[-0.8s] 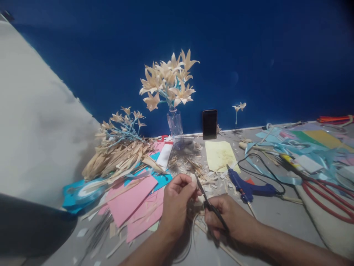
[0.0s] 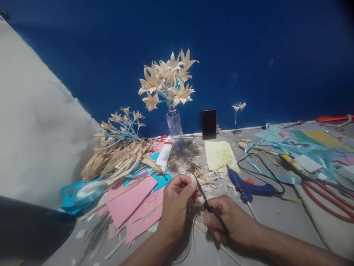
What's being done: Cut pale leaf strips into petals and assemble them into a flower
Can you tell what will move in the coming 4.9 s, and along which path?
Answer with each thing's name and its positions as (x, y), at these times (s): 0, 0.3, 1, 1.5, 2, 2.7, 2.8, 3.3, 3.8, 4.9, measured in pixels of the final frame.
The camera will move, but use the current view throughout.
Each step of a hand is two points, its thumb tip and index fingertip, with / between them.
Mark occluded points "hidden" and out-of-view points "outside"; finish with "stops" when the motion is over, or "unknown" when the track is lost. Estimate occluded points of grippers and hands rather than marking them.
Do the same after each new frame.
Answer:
black-handled scissors: (207, 203) (207, 201) (226, 178) (211, 204) (210, 204) (210, 203) (212, 196) (227, 180) (230, 180) (218, 182)
pale leaf petal piece: (193, 180) (193, 179) (206, 192) (194, 186) (194, 186) (193, 184) (192, 185) (209, 196) (209, 195) (200, 183)
left hand: (197, 182)/(192, 187) (194, 181)/(190, 184) (204, 189)/(199, 194) (194, 182)/(188, 186) (193, 183)/(188, 187) (192, 179)/(186, 184) (193, 178)/(187, 183) (210, 190)/(208, 199) (204, 191)/(212, 197) (205, 188)/(199, 193)
right hand: (199, 222)/(214, 231) (199, 217)/(216, 230) (211, 194)/(215, 192) (211, 223)/(221, 234) (208, 230)/(222, 233) (205, 223)/(225, 232) (205, 213)/(217, 221) (207, 199)/(215, 193) (212, 197)/(217, 193) (206, 201)/(210, 199)

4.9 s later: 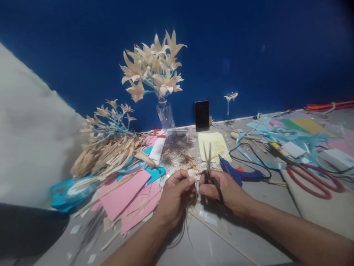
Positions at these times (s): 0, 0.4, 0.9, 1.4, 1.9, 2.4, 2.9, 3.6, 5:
black-handled scissors: (209, 171) (199, 190) (199, 189) (199, 190) (204, 187) (206, 197) (204, 194) (215, 170) (200, 191)
pale leaf petal piece: (192, 174) (186, 173) (185, 174) (186, 176) (190, 180) (187, 184) (185, 180) (199, 192) (185, 175)
left hand: (196, 178)/(190, 183) (191, 178)/(186, 182) (189, 179)/(184, 183) (189, 182)/(185, 183) (189, 184)/(184, 185) (186, 189)/(188, 183) (185, 181)/(181, 180) (199, 190)/(194, 193) (188, 181)/(183, 183)
right hand: (196, 191)/(201, 188) (193, 206)/(207, 218) (194, 205)/(211, 217) (194, 205)/(213, 219) (201, 203)/(210, 211) (205, 215)/(217, 221) (203, 214)/(216, 219) (199, 193)/(204, 183) (197, 209)/(211, 213)

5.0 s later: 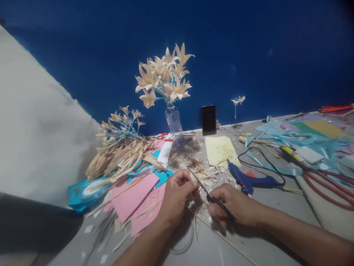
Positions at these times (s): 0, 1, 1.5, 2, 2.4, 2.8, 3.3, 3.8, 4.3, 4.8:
black-handled scissors: (209, 195) (221, 173) (222, 172) (219, 173) (219, 176) (218, 171) (221, 168) (217, 177) (215, 196) (214, 165)
pale leaf petal piece: (193, 178) (205, 186) (209, 186) (208, 190) (207, 192) (210, 190) (210, 189) (209, 188) (211, 198) hidden
left hand: (197, 184)/(192, 186) (208, 189)/(202, 191) (211, 189)/(207, 189) (212, 191)/(206, 193) (214, 193)/(208, 198) (213, 191)/(205, 198) (213, 189)/(205, 193) (211, 194)/(204, 196) (211, 201)/(205, 201) (205, 184)/(198, 185)
right hand: (207, 214)/(221, 219) (207, 195)/(211, 185) (209, 194)/(213, 184) (208, 196)/(212, 185) (208, 198)/(211, 187) (209, 196)/(211, 185) (212, 186)/(211, 181) (213, 197)/(215, 198) (215, 214)/(212, 212) (218, 179)/(214, 177)

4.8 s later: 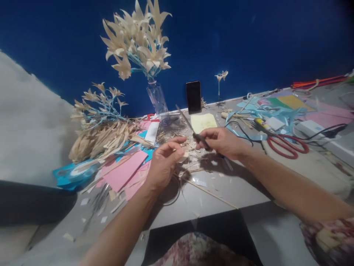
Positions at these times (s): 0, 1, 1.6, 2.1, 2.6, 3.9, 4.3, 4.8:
black-handled scissors: (196, 136) (208, 169) stops
left hand: (185, 150)/(179, 152) (148, 171)/(146, 176) unknown
right hand: (198, 146)/(196, 146) (221, 157)/(213, 157) unknown

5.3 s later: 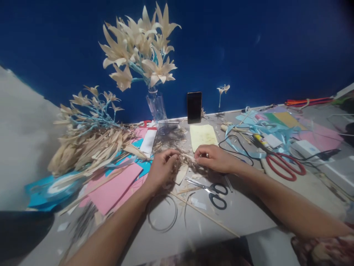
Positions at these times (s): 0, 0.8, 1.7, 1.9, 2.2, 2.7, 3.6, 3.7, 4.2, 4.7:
thin pale leaf strip: (188, 157) (189, 156) (171, 158) (176, 157) (182, 158) (182, 159) (184, 158) (184, 158) (183, 160) (196, 171)
left hand: (177, 157)/(181, 156) (176, 155)/(179, 158) (170, 148)/(169, 152) (179, 154)/(178, 155) (191, 165)/(187, 160) (192, 169)/(188, 163) (188, 173)/(187, 166) (188, 174)/(188, 167) (188, 175)/(188, 168) (172, 164)/(173, 165)
right hand: (196, 161)/(196, 163) (199, 160)/(202, 162) (196, 172)/(195, 177) (193, 165)/(192, 167) (190, 172)/(192, 176) (193, 171)/(194, 176) (193, 173)/(193, 177) (193, 174)/(193, 177) (193, 174)/(193, 178) (198, 170)/(196, 172)

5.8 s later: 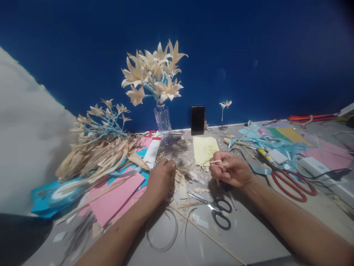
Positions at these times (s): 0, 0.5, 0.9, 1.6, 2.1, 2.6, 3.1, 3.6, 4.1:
thin pale leaf strip: (215, 163) (201, 170) (210, 161) (227, 153) (203, 177) (198, 172) (204, 165) (193, 179) (194, 174)
left hand: (172, 170)/(179, 167) (183, 175)/(187, 177) (173, 172)/(181, 160) (188, 171)/(191, 178) (190, 170)/(190, 160) (189, 170)/(190, 173) (188, 169)/(188, 171) (193, 173)/(192, 178) (193, 179)/(200, 179)
right hand: (220, 167)/(219, 167) (203, 173)/(204, 174) (216, 167)/(215, 167) (230, 158)/(230, 159) (203, 177)/(205, 180) (199, 175)/(194, 169) (204, 164)/(200, 164) (194, 183)/(192, 183) (194, 180)/(197, 169)

